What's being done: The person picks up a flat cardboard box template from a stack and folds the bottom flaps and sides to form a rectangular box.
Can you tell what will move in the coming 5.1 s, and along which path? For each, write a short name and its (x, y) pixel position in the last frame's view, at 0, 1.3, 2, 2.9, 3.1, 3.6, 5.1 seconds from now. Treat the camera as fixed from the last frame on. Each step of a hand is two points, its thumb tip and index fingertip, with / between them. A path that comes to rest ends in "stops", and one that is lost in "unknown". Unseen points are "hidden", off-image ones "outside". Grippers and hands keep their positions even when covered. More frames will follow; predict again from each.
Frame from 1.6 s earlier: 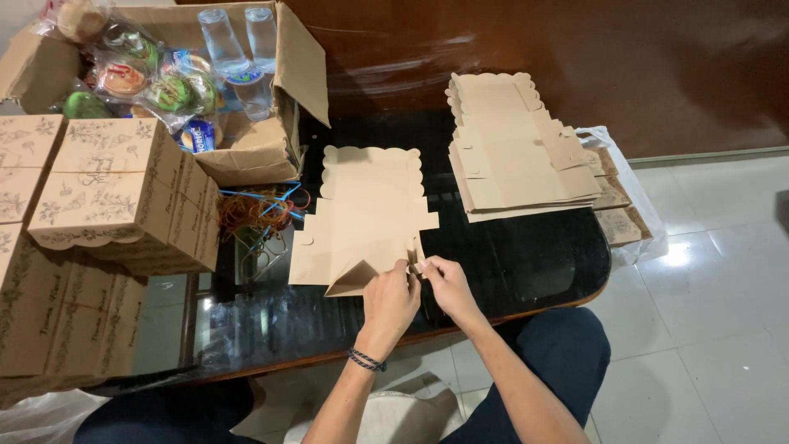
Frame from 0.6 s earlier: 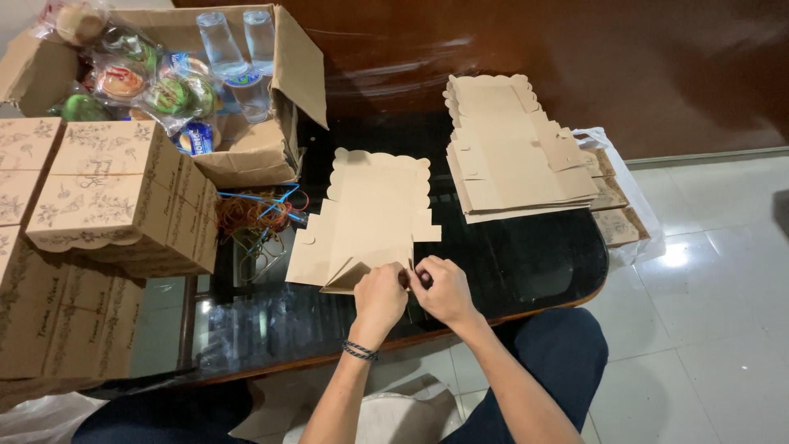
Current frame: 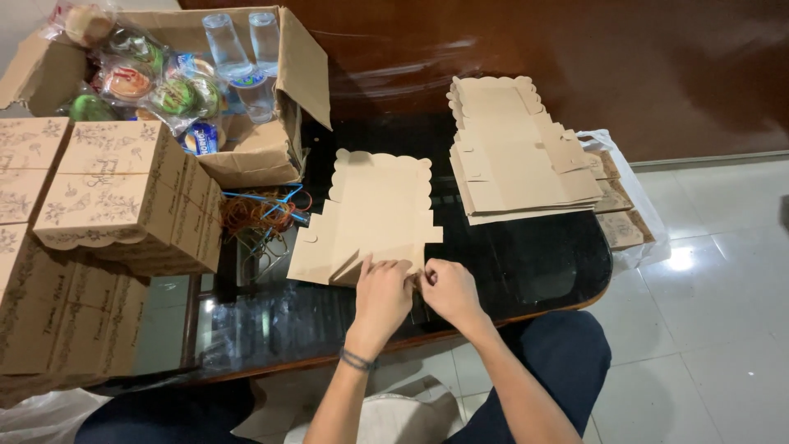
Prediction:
left hand: (405, 282)/(408, 272) (352, 296)/(355, 290) (370, 297)/(364, 287) (369, 297)/(355, 288) (370, 297)/(357, 288) (372, 298)/(359, 289) (371, 295)/(367, 297)
right hand: (423, 277)/(428, 288) (380, 298)/(383, 300) (377, 304)/(377, 300) (377, 301)/(379, 306) (377, 301)/(378, 301) (379, 302)/(378, 306) (375, 313)/(368, 300)

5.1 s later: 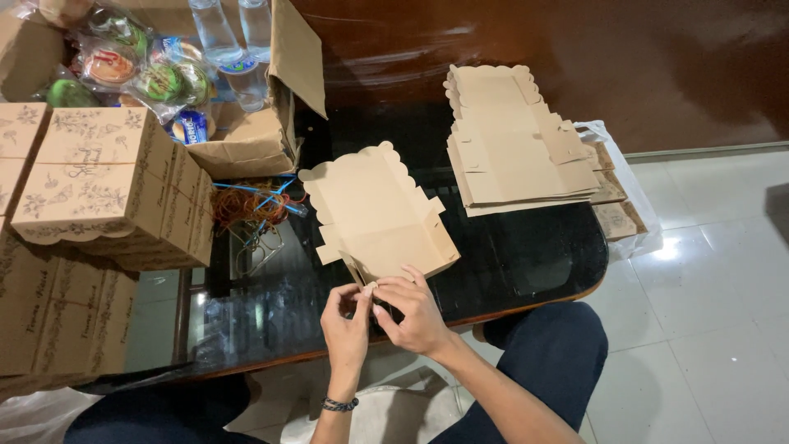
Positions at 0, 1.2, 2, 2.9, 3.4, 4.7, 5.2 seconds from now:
brown cardboard box template with scalloped lid: (377, 220) (377, 222) (367, 250) (374, 242) (374, 238) (373, 260) (371, 253)
left hand: (369, 289)/(364, 290) (358, 287)/(357, 299) (348, 298)/(322, 334) (340, 233)/(307, 219) (330, 216)/(324, 211) (340, 238)/(325, 223) (390, 252)/(393, 246)
right hand: (373, 307)/(366, 293) (432, 258)/(445, 230) (416, 270)/(445, 238) (419, 284)/(413, 245) (422, 281)/(411, 245) (412, 277)/(415, 233) (410, 278)/(415, 230)

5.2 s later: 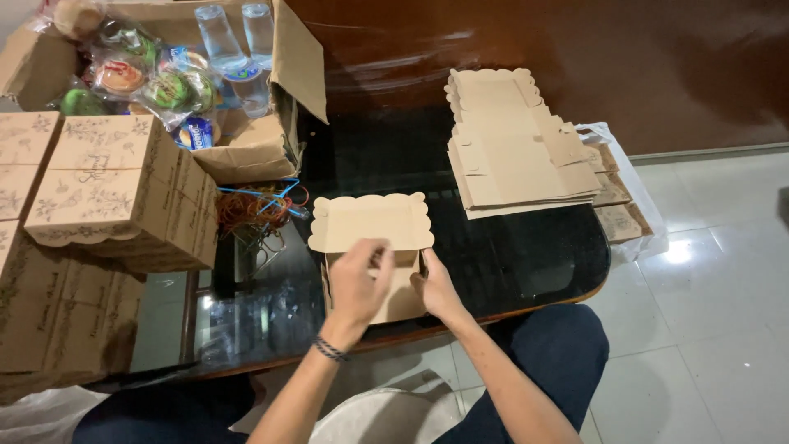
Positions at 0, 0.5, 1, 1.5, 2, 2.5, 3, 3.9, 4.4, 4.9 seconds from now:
left hand: (389, 254)/(393, 248) (417, 259)/(419, 258) (410, 260)/(414, 260) (408, 259)/(411, 262) (404, 268)/(405, 270) (406, 269)/(408, 271) (408, 269)/(410, 273) (408, 268)/(409, 271) stops
right hand: (410, 281)/(415, 232) (408, 274)/(409, 244) (420, 268)/(421, 261) (422, 265)/(417, 262) (432, 268)/(422, 273) (426, 264)/(420, 272) stops

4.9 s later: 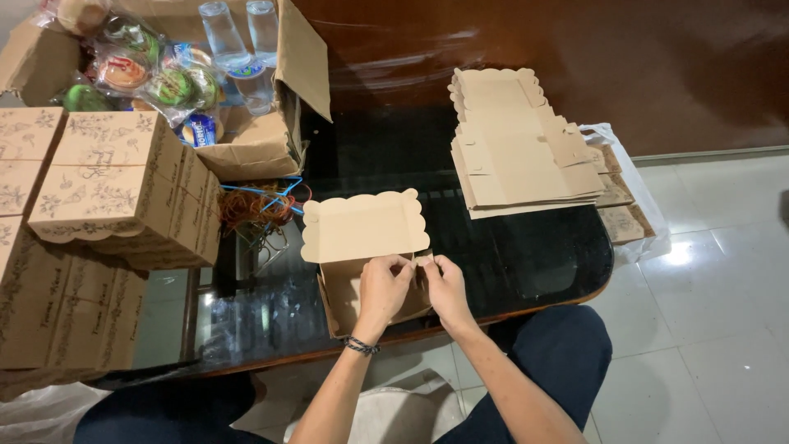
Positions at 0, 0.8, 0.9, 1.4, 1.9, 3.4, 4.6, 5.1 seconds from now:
left hand: (412, 267)/(416, 267) (414, 264)/(415, 265) (414, 266)/(416, 268) (414, 264)/(417, 266) (414, 267)/(417, 261) (414, 272)/(416, 261) (341, 292)/(346, 263) (322, 295)/(305, 314)
right hand: (425, 262)/(419, 273) (429, 263)/(424, 274) (428, 262)/(423, 274) (426, 263)/(419, 271) (426, 262)/(422, 275) (421, 273)/(416, 278) (415, 259)/(428, 283) (385, 253)/(391, 244)

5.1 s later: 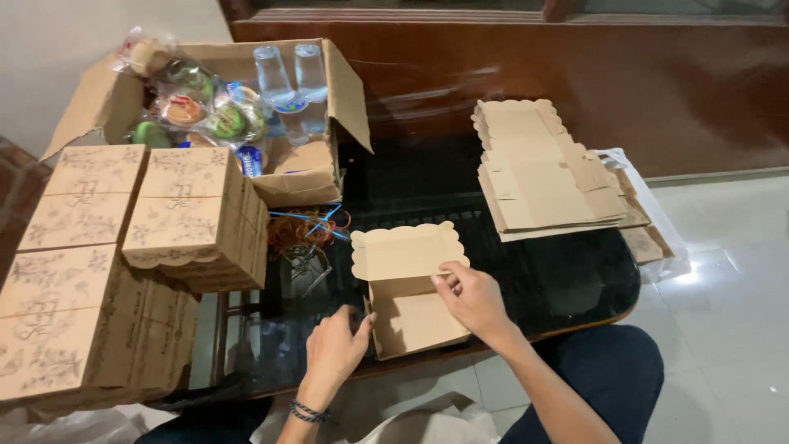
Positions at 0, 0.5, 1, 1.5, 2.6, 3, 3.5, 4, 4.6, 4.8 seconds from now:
brown cardboard box template with scalloped lid: (412, 287) (424, 287) (429, 286) (434, 284) (433, 285) (432, 284) (439, 287) (437, 289) stops
left hand: (372, 316)/(353, 333) (380, 320)/(383, 329) (382, 317)/(391, 323) (384, 319)/(395, 324) (393, 317)/(397, 324) (393, 314)/(398, 311) (392, 314)/(395, 312) (391, 317)/(396, 312) (393, 317)/(397, 317) (391, 318)/(398, 320)
right hand: (435, 280)/(439, 272) (397, 293)/(399, 292) (406, 305)/(406, 317) (406, 307)/(403, 317) (404, 307)/(398, 304) (410, 306)/(398, 302) (407, 309)/(401, 299) (406, 310)/(399, 301) (404, 309)/(400, 313) (402, 309)/(397, 317)

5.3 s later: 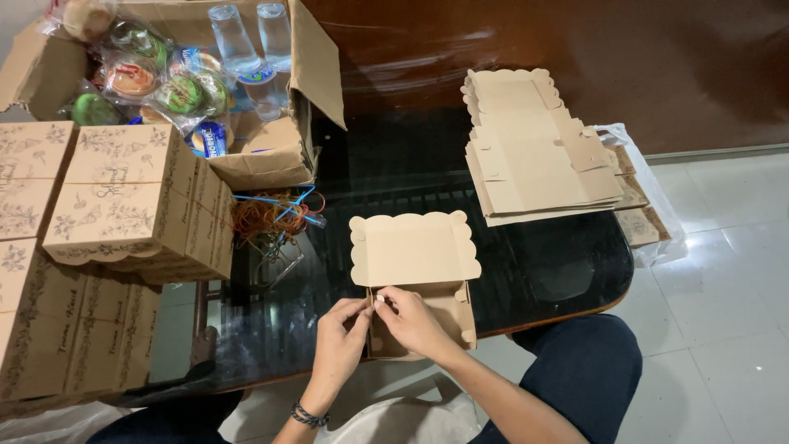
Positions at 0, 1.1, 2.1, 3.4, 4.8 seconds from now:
brown cardboard box template with scalloped lid: (415, 284) (389, 278) (385, 298) (391, 314) (396, 336)
left hand: (371, 308)/(379, 302) (348, 306)/(341, 326) (321, 285)/(318, 255) (333, 286)/(304, 296) (329, 288)/(342, 276)
right hand: (376, 301)/(374, 311) (399, 284)/(391, 285) (435, 253)/(435, 235) (456, 254)/(444, 266) (453, 269)/(432, 245)

